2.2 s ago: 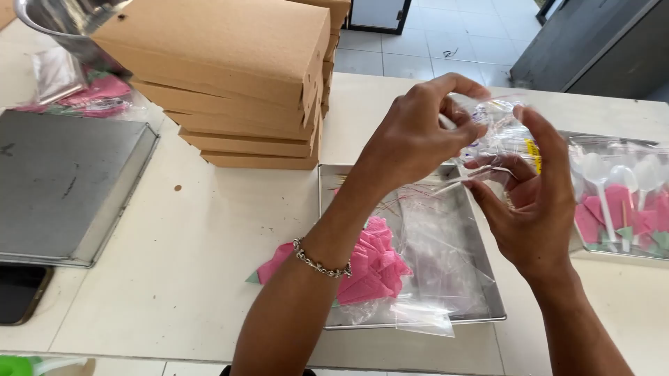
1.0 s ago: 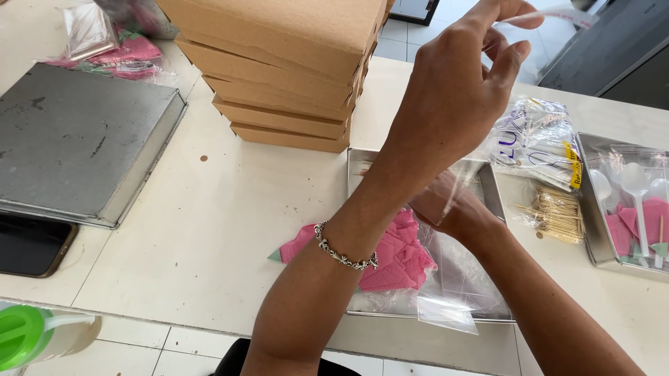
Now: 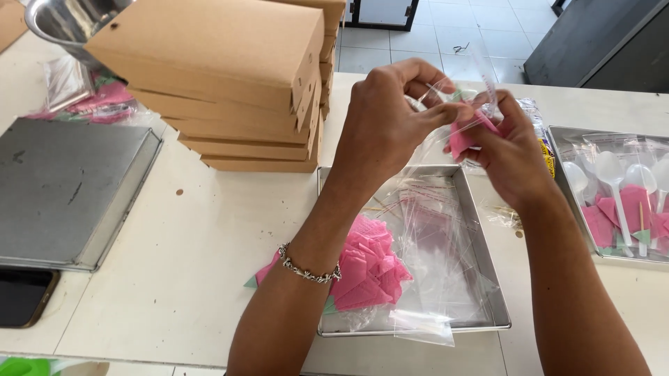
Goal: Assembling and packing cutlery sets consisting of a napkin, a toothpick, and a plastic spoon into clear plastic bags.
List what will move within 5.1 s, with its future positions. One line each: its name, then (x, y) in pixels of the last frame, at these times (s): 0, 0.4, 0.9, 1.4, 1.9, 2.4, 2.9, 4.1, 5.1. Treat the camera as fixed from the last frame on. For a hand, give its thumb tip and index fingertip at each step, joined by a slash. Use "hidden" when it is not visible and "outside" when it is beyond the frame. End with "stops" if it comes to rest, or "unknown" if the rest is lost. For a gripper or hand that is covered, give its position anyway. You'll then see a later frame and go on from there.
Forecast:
clear plastic bag: (444, 131) (440, 140) (445, 145) (441, 152) (448, 156) (458, 163) (450, 162) (455, 158) (448, 161)
folded pink napkin with green tip: (470, 127) (575, 47) (578, 108) (533, 107) (558, 122) (540, 131) (508, 143) (485, 129) (475, 129)
left hand: (478, 111)/(450, 95) (483, 118)/(449, 118) (489, 124)/(451, 123) (495, 133)/(459, 133) (497, 142)/(460, 136) (499, 162)/(480, 143) (498, 154)/(481, 148) (496, 148)/(482, 139) (481, 150)/(475, 138)
right hand: (459, 122)/(476, 111) (569, 48)/(589, 1) (545, 106)/(543, 85) (517, 114)/(504, 100) (515, 129)/(531, 130) (515, 143)/(515, 129) (517, 129)/(523, 118) (503, 142)/(486, 133) (499, 144)/(475, 130)

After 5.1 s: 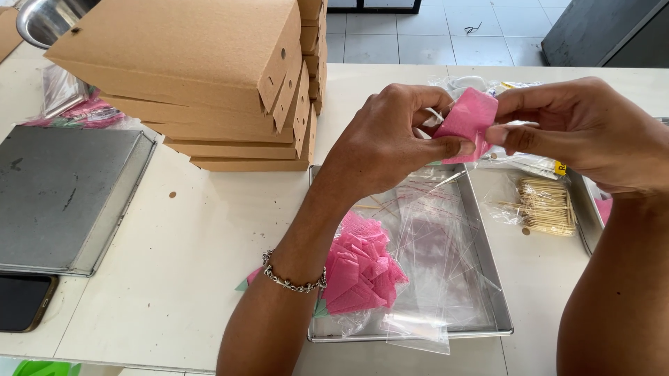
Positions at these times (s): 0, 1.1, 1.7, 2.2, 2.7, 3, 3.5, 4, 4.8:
clear plastic bag: (437, 162) (436, 161) (440, 169) (456, 165) (454, 154) (437, 158) (433, 154) (444, 146) (466, 103)
folded pink napkin with green tip: (465, 125) (472, 121) (442, 151) (460, 147) (456, 137) (437, 150) (420, 163) (432, 161) (444, 113)
left hand: (470, 151)/(464, 136) (472, 151)/(458, 143) (475, 144)/(450, 140) (470, 130)/(452, 133) (421, 51)/(452, 71) (458, 90)/(454, 122) (467, 93)/(471, 116) (471, 89)/(472, 84) (445, 140)/(458, 82)
right hand: (493, 141)/(468, 125) (494, 130)/(473, 128) (471, 151)/(433, 142) (497, 129)/(483, 117) (480, 117)/(482, 101) (468, 141)/(451, 122) (437, 171)/(422, 170) (460, 148)/(444, 140) (485, 90)/(481, 92)

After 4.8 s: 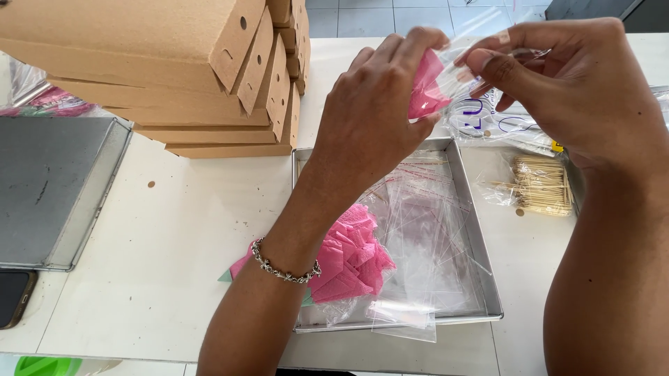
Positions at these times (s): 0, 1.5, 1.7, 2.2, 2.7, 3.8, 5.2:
clear plastic bag: (450, 73) (437, 55) (438, 60) (440, 66) (433, 45) (458, 66) (451, 75)
folded pink napkin with green tip: (426, 86) (401, 70) (405, 77) (402, 83) (388, 70) (413, 85) (410, 86)
wooden toothpick: hidden hidden hidden hidden hidden (503, 52) (441, 86)
left hand: (429, 116)/(440, 49) (411, 99)/(411, 37) (411, 102)/(414, 44) (420, 114)/(419, 44) (411, 98)/(411, 28) (432, 118)/(444, 48) (448, 113)/(448, 46)
right hand: (470, 57)/(465, 60) (368, 187)/(377, 185) (356, 188)/(365, 185) (355, 175)/(364, 182) (348, 160)/(342, 153) (523, 30)/(533, 31) (479, 105)/(461, 76)

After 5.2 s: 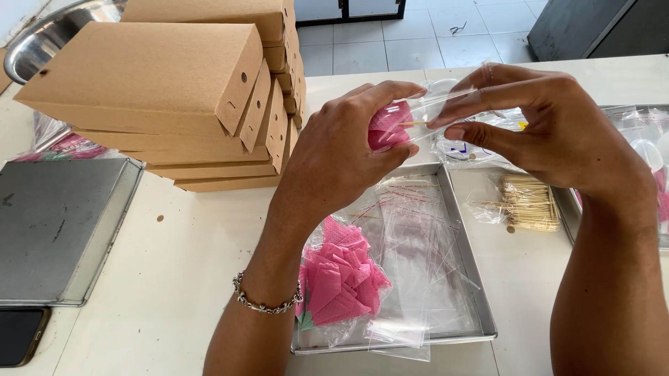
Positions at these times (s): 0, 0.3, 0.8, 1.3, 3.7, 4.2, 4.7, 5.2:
clear plastic bag: (423, 115) (424, 115) (422, 117) (412, 118) (404, 95) (407, 102) (409, 109) (415, 114)
folded pink napkin with green tip: (389, 125) (390, 128) (390, 131) (381, 136) (366, 122) (372, 128) (377, 135) (376, 139)
wooden toothpick: (416, 124) (422, 135) (424, 136) (408, 147) (388, 116) (394, 122) (398, 129) (400, 132)
white plastic spoon: hidden hidden hidden hidden (563, 15) (477, 63) (420, 101) (417, 114)
left hand: (424, 147)/(419, 91) (425, 156)/(421, 93) (422, 161)/(421, 95) (422, 166)/(423, 96) (395, 141)/(388, 87) (397, 143)/(396, 94) (407, 147)/(404, 99) (426, 158)/(405, 97)
right hand: (450, 139)/(432, 116) (446, 144)/(425, 126) (460, 147)/(438, 116) (446, 161)/(414, 129) outside (534, 17)/(532, 3) (451, 69)/(464, 60) (456, 81)/(443, 81)

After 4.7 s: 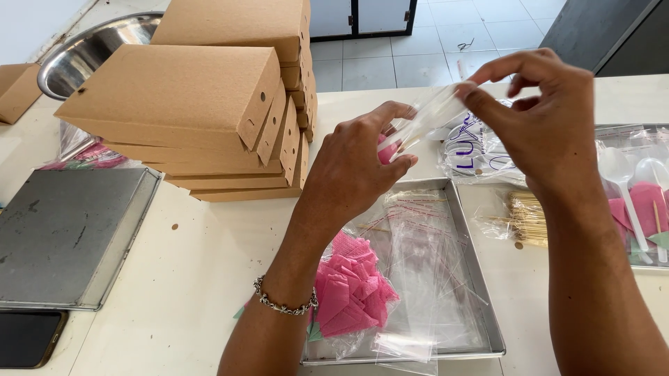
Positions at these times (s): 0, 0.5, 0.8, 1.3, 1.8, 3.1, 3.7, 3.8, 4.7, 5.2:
clear plastic bag: (418, 125) (423, 131) (431, 152) (442, 161) (451, 97) hidden hidden hidden hidden hidden
folded pink napkin with green tip: (387, 149) (387, 153) (399, 183) (429, 207) (466, 146) hidden hidden hidden hidden hidden
white plastic spoon: (429, 118) (426, 131) (438, 150) (438, 171) (452, 95) hidden hidden hidden hidden hidden
clear plastic bag: hidden hidden hidden hidden hidden hidden (426, 275) (429, 276) (427, 144) (413, 124)
left hand: (416, 161)/(413, 116) (435, 173)/(414, 114) (432, 177)/(428, 137) (443, 179)/(425, 171) (444, 132)/(424, 94) (413, 124)/(420, 92) (331, 138)/(357, 134) (332, 141)/(361, 137) (398, 139)/(388, 119) (398, 94)/(406, 91)
right hand: (458, 89)/(471, 81) (463, 101)/(451, 100) (478, 133)/(463, 111) (459, 130)/(451, 112) (476, 129)/(478, 119) (376, 226)/(365, 220) (412, 254)/(406, 227) (413, 277)/(410, 231) (443, 160)/(442, 138) (411, 141)/(412, 70)

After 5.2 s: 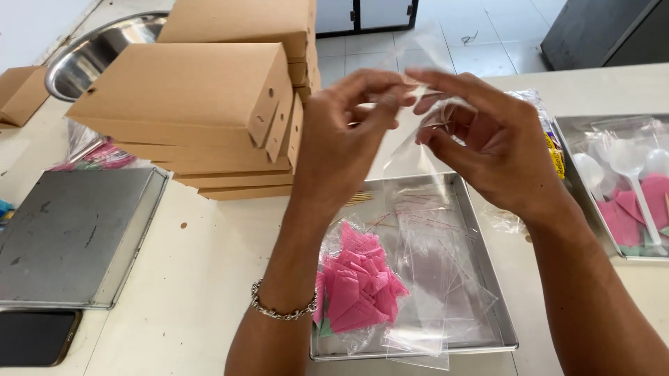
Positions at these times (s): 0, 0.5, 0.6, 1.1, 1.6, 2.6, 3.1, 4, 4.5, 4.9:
clear plastic bag: (420, 120) (454, 145) (437, 139) (377, 173) (336, 175) (428, 175) (431, 186) (445, 192) (440, 198) (448, 192)
folded pink napkin with green tip: (319, 292) (319, 292) (319, 292) (319, 292) (311, 286) (557, 99) (555, 100) (515, 136) (485, 150) (466, 146)
left hand: (404, 90)/(412, 87) (440, 110)/(430, 114) (442, 113)/(431, 116) (384, 110)/(369, 130) (348, 105)/(330, 147) (454, 150)/(437, 161) (465, 168)/(443, 173) (470, 172)/(444, 181) (477, 173)/(456, 178) (473, 163)/(431, 185)
right hand: (418, 137)/(418, 66) (440, 124)/(437, 110) (437, 123)/(436, 109) (385, 287)/(396, 292) (309, 303)/(307, 308) (524, 109)/(533, 91) (556, 97)/(533, 104) (507, 163)/(518, 145) (494, 152)/(483, 123) (488, 152)/(487, 133)

